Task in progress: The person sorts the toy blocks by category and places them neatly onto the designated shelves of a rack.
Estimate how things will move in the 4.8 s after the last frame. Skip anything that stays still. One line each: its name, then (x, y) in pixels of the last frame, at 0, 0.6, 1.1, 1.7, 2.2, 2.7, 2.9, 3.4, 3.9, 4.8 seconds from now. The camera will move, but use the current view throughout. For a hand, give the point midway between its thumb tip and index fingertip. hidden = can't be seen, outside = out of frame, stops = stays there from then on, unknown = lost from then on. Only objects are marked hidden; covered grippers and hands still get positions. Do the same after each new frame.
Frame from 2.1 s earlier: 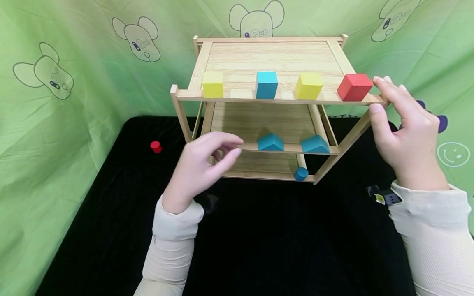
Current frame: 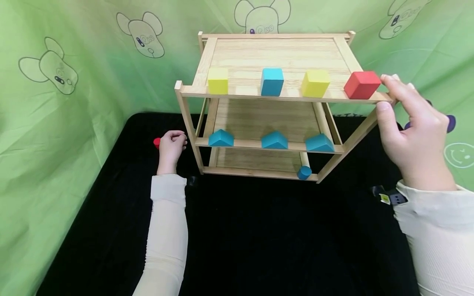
left hand: (197, 134) (198, 134) (202, 131) (203, 133) (203, 131) (203, 131) (204, 131) (201, 130) (201, 129) (209, 137)

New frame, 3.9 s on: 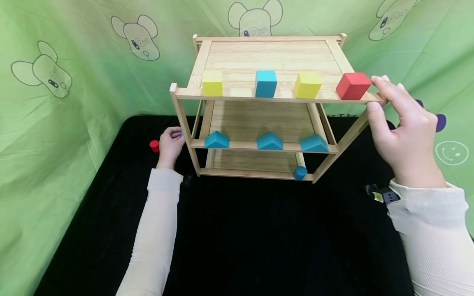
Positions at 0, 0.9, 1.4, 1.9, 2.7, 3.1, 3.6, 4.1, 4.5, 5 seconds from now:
blue cylinder block: (181, 133) hidden hidden hidden hidden hidden (181, 137) (179, 137) (176, 138) (172, 140)
left hand: (197, 131) (205, 138) (210, 137) (209, 138) (201, 140) (197, 138) (195, 137) (191, 137) (189, 137) (185, 139)

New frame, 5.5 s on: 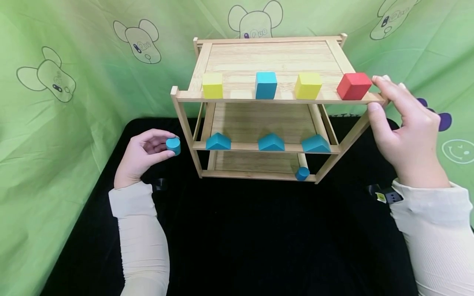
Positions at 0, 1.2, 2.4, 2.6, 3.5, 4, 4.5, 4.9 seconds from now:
blue cylinder block: (173, 146) (218, 158) (259, 170) (261, 170) stops
left hand: (187, 144) (232, 159) (275, 170) (276, 169) (281, 173) (280, 172) stops

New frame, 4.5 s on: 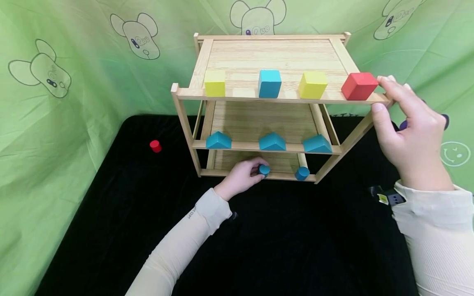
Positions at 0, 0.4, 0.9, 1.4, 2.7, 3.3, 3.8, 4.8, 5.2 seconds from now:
left hand: (279, 171) (280, 169) (282, 168) (284, 173) (266, 165) (218, 142) (174, 121) (167, 120) (169, 127)

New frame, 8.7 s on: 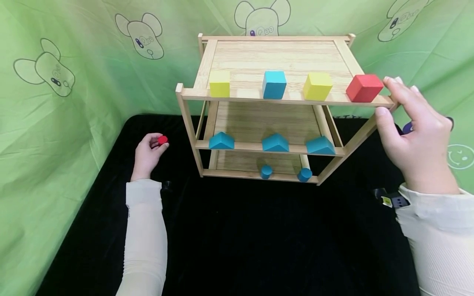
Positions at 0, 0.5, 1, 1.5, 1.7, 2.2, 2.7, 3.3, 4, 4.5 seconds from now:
red cylinder block: (163, 141) (168, 141) (172, 142) (173, 143) (178, 138) (178, 147) (182, 159) (199, 168) (217, 169) (222, 169)
left hand: (178, 140) (182, 141) (186, 142) (187, 142) (191, 138) (192, 147) (197, 159) (213, 168) (232, 169) (236, 168)

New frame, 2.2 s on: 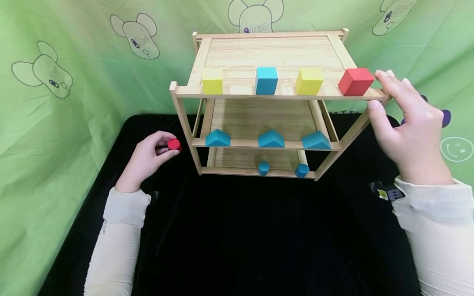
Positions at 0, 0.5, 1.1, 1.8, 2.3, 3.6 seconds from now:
red cylinder block: (175, 146) (179, 157) (196, 166) (214, 166) (219, 166) (219, 166)
left hand: (189, 145) (194, 157) (211, 166) (229, 166) (234, 165) (234, 165)

